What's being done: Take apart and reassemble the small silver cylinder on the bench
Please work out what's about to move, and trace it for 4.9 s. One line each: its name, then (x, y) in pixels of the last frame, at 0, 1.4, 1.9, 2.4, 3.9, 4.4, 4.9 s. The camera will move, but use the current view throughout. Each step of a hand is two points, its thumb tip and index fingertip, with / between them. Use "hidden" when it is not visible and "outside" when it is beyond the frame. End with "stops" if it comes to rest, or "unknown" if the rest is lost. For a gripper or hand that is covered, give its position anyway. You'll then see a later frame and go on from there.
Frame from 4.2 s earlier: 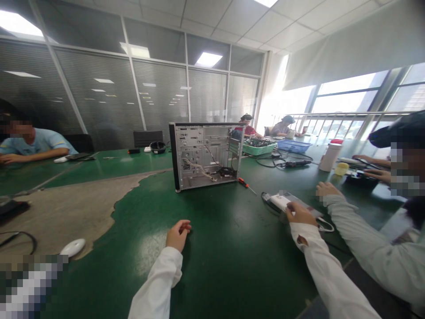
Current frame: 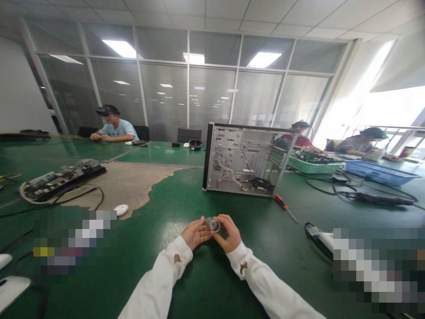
small silver cylinder: (213, 225) (220, 217) (215, 219) (206, 220) (212, 221) (209, 222) (213, 228)
left hand: (204, 217)/(208, 222) (216, 229)/(212, 213) (216, 229)/(209, 210) (203, 216)/(205, 217) (213, 229)/(208, 212) (210, 228)/(208, 217) (213, 238)/(214, 225)
right hand: (215, 233)/(214, 221) (226, 213)/(223, 221) (220, 217)/(216, 233) (220, 217)/(214, 229) (216, 228)/(216, 221) (216, 228)/(216, 221) (218, 224)/(217, 223)

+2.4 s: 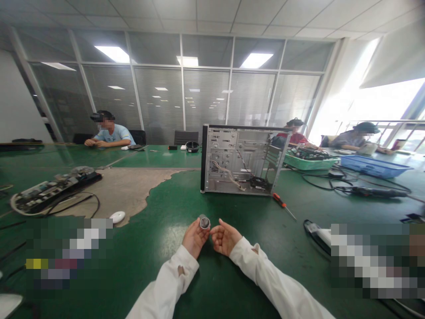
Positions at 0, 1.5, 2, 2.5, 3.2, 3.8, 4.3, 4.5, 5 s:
small silver cylinder: (205, 223) (211, 224) (208, 225) (212, 231) (212, 232) (205, 226) stops
tiny dark metal insert: hidden hidden hidden hidden (214, 225) (218, 228) (221, 231) stops
left hand: (201, 220)/(203, 220) (211, 232)/(206, 215) (208, 232)/(206, 221) (212, 242)/(213, 228) (213, 241)/(213, 228) (205, 233)/(205, 221) (200, 235)/(204, 219) (196, 237)/(203, 220) (195, 236)/(204, 222)
right hand: (219, 220)/(212, 232) (215, 231)/(215, 223) (214, 231)/(215, 223) (217, 227)/(216, 226) (216, 225)/(214, 224) (222, 231)/(220, 230) (234, 214)/(233, 215) (239, 214)/(239, 215) (237, 215)/(237, 215)

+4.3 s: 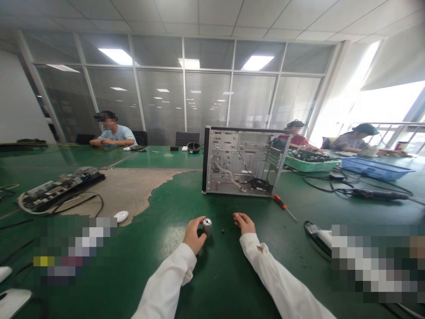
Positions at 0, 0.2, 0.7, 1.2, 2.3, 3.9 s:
small silver cylinder: (207, 227) (207, 228) (207, 228) (206, 227) (337, 265) hidden
right hand: (236, 215)/(235, 215) (240, 214)/(240, 215) (239, 215)/(239, 215) (207, 235)/(211, 216) unknown

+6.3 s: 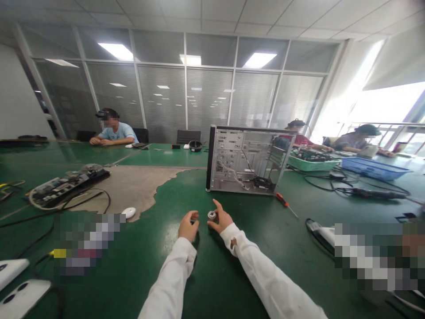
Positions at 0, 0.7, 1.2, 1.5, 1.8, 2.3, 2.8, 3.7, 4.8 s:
right hand: (211, 225)/(214, 202) (220, 231)/(215, 210) (219, 233)/(216, 211) (219, 232)/(217, 210) (220, 232)/(217, 210) (219, 233)/(216, 210) (216, 235)/(216, 210) (213, 234)/(215, 216) (227, 211)/(217, 221)

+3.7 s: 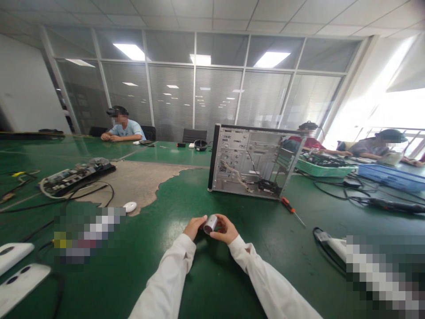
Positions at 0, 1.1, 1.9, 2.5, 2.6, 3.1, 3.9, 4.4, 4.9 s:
small silver cylinder: (211, 224) (219, 215) (211, 224) (213, 225) (213, 226) (212, 231) stops
tiny dark metal insert: hidden hidden hidden hidden hidden hidden (211, 222) (228, 233) (230, 233)
left hand: (207, 216)/(208, 227) (205, 214)/(210, 223) (206, 216)/(209, 219) stops
right hand: (211, 235)/(215, 217) (227, 213)/(216, 222) (210, 237)/(216, 216) (216, 239)/(214, 215) (214, 241)/(213, 216) (217, 229)/(216, 216) (214, 225)/(212, 222) (231, 235)/(228, 233) (239, 228)/(234, 226)

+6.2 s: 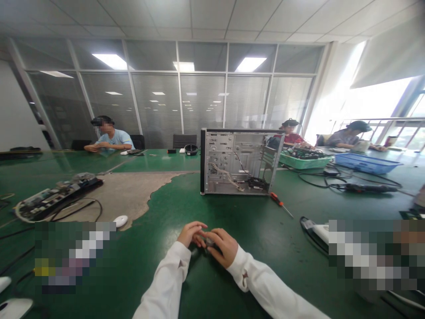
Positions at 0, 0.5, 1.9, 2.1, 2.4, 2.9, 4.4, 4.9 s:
small silver cylinder: (208, 242) (294, 243) (334, 258) (334, 258) (334, 258) (334, 258) (334, 258) (205, 226)
left hand: (203, 228)/(206, 227) (204, 226)/(206, 224) (198, 222)/(199, 218) (198, 222)/(199, 219) (198, 223)/(199, 219) (198, 223)/(199, 220) (206, 231)/(203, 215) (205, 230)/(199, 214)
right hand: (212, 250)/(205, 234) (293, 247)/(290, 238) (342, 245)/(341, 244) (346, 249)/(342, 247) (346, 249)/(342, 244) (351, 278)/(345, 261) (217, 239)/(213, 216) (215, 241)/(210, 218)

